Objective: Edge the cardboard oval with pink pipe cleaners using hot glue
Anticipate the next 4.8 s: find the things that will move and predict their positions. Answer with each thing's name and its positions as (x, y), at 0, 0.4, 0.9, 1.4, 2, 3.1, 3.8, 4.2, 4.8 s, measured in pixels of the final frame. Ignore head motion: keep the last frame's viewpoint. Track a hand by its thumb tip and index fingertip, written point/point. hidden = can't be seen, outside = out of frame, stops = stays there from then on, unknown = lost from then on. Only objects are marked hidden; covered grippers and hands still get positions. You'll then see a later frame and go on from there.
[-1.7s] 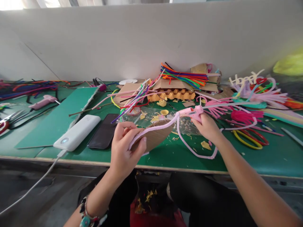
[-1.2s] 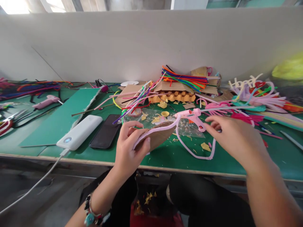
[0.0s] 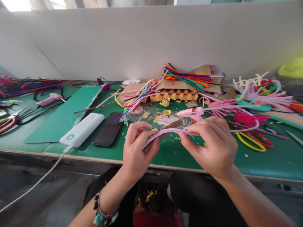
brown cardboard oval: (166, 131) (164, 131) (165, 134) (166, 135) (167, 136) (168, 137) (167, 138) (168, 135) (170, 138)
left hand: (154, 135)/(158, 134) (156, 136)/(160, 134) (156, 139)/(164, 134) (157, 140)/(165, 136) (158, 140)/(165, 137) (159, 141)/(166, 138) (157, 139)/(164, 140) (153, 135)/(157, 137) (155, 135)/(157, 134)
right hand: (180, 130)/(188, 136) (180, 131)/(189, 142) (182, 131)/(194, 153) (183, 131)/(198, 156) (183, 131)/(201, 155) (185, 131)/(196, 151) (186, 130)/(193, 142) (188, 128)/(187, 121) (185, 128)/(183, 127)

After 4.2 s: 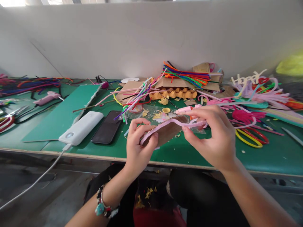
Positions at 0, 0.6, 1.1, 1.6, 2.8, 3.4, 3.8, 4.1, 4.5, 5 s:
left hand: (152, 132)/(156, 134) (154, 131)/(156, 131) (146, 123)/(145, 114) (145, 122)/(149, 121) (141, 121)/(148, 117) (142, 123)/(149, 118) (160, 136)/(161, 135) (158, 133)/(156, 142) (162, 137)/(160, 143) (162, 138)/(163, 144)
right hand: (187, 124)/(185, 117) (183, 125)/(182, 124) (187, 123)/(185, 120) (187, 122)/(184, 121) (187, 124)/(185, 124) (187, 124)/(185, 125) (185, 125)/(184, 117) (185, 127)/(194, 114) (185, 130)/(182, 132) (188, 127)/(188, 137)

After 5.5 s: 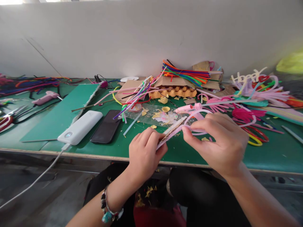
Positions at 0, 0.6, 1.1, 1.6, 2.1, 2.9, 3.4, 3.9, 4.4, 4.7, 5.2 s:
brown cardboard oval: (170, 132) (171, 132) (171, 132) (171, 135) (171, 135) (171, 134) (170, 136) (170, 137) (171, 138) (172, 141) (172, 147)
long pink pipe cleaner: (183, 127) (181, 127) (181, 127) (185, 124) (185, 124) (181, 121) (177, 126) (176, 128) stops
left hand: (160, 138)/(163, 141) (160, 137)/(162, 142) (161, 138)/(165, 141) (161, 138)/(159, 145) (161, 138)/(158, 145) (159, 135)/(157, 140) (155, 128)/(160, 125) (154, 128)/(157, 120) (155, 132)/(165, 125) (160, 132)/(167, 128) (163, 134)/(167, 133)
right hand: (186, 126)/(191, 135) (179, 131)/(192, 139) (181, 127)/(191, 131) (190, 124)/(188, 126) (190, 124)/(185, 127) (185, 121)/(182, 119) (181, 126)/(181, 125) (181, 127)/(180, 127) (180, 127)/(180, 128) (179, 127)/(179, 123) (176, 127)/(179, 125)

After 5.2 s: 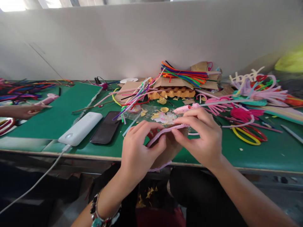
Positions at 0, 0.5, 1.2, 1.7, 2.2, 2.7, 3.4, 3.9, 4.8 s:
brown cardboard oval: (168, 146) (165, 140) (164, 136) (164, 135) (163, 135) (164, 135) (163, 138) (165, 141) (161, 140)
long pink pipe cleaner: (171, 129) (172, 130) (172, 131) (171, 131) (172, 129) (172, 130) (170, 129) (167, 132) (166, 132)
left hand: (160, 135)/(164, 133) (161, 134)/(165, 134) (161, 135)/(164, 134) (161, 133)/(166, 134) (160, 134)/(164, 134) (161, 135)/(166, 136) (158, 133)/(161, 133) (157, 133)/(159, 136) (161, 132)/(161, 138)
right hand: (172, 127)/(175, 125) (173, 128)/(180, 125) (174, 128)/(179, 133) (175, 127)/(178, 135) (176, 126)/(179, 133) (176, 127)/(181, 133) (175, 126)/(174, 128) (174, 129)/(173, 133) (169, 134)/(168, 132)

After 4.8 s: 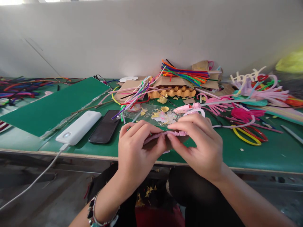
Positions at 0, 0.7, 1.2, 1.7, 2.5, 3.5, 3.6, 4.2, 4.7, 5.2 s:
pink hot glue gun: (190, 108) (190, 108) (190, 108) (190, 108) (190, 108) (190, 108) (190, 108) (197, 86) (179, 83) (174, 101)
brown cardboard oval: (162, 140) (158, 142) (163, 140) (168, 138) (181, 143) (178, 144) stops
long pink pipe cleaner: (168, 132) (167, 134) (165, 131) (163, 113) (161, 122) (161, 119) (160, 121) (159, 125) (161, 126) (162, 127)
left hand: (162, 132)/(161, 138) (163, 135)/(160, 138) (155, 129)/(156, 136) (157, 119)/(159, 123) unknown
right hand: (171, 134)/(170, 132) (171, 137)/(171, 138) (174, 134)/(173, 133) (179, 105)/(173, 108) (155, 111)/(150, 113) (213, 109)/(212, 110) (207, 111)/(210, 111) (203, 105)/(203, 104) (194, 106)/(204, 105) (186, 119)/(192, 119)

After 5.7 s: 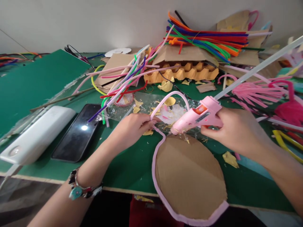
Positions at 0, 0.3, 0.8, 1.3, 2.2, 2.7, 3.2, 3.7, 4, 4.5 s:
pink hot glue gun: (201, 115) (199, 116) (199, 116) (202, 115) (207, 114) (210, 113) (209, 114) (213, 113) (215, 113) (218, 113)
right hand: (202, 126)/(215, 126) (201, 126)/(211, 126) (204, 124)/(207, 125) (205, 125)/(212, 126) (210, 125)/(220, 125) (210, 124)/(219, 124) (210, 124)/(217, 124) (214, 124)/(219, 122) (217, 125)/(221, 123) (220, 124)/(227, 122)

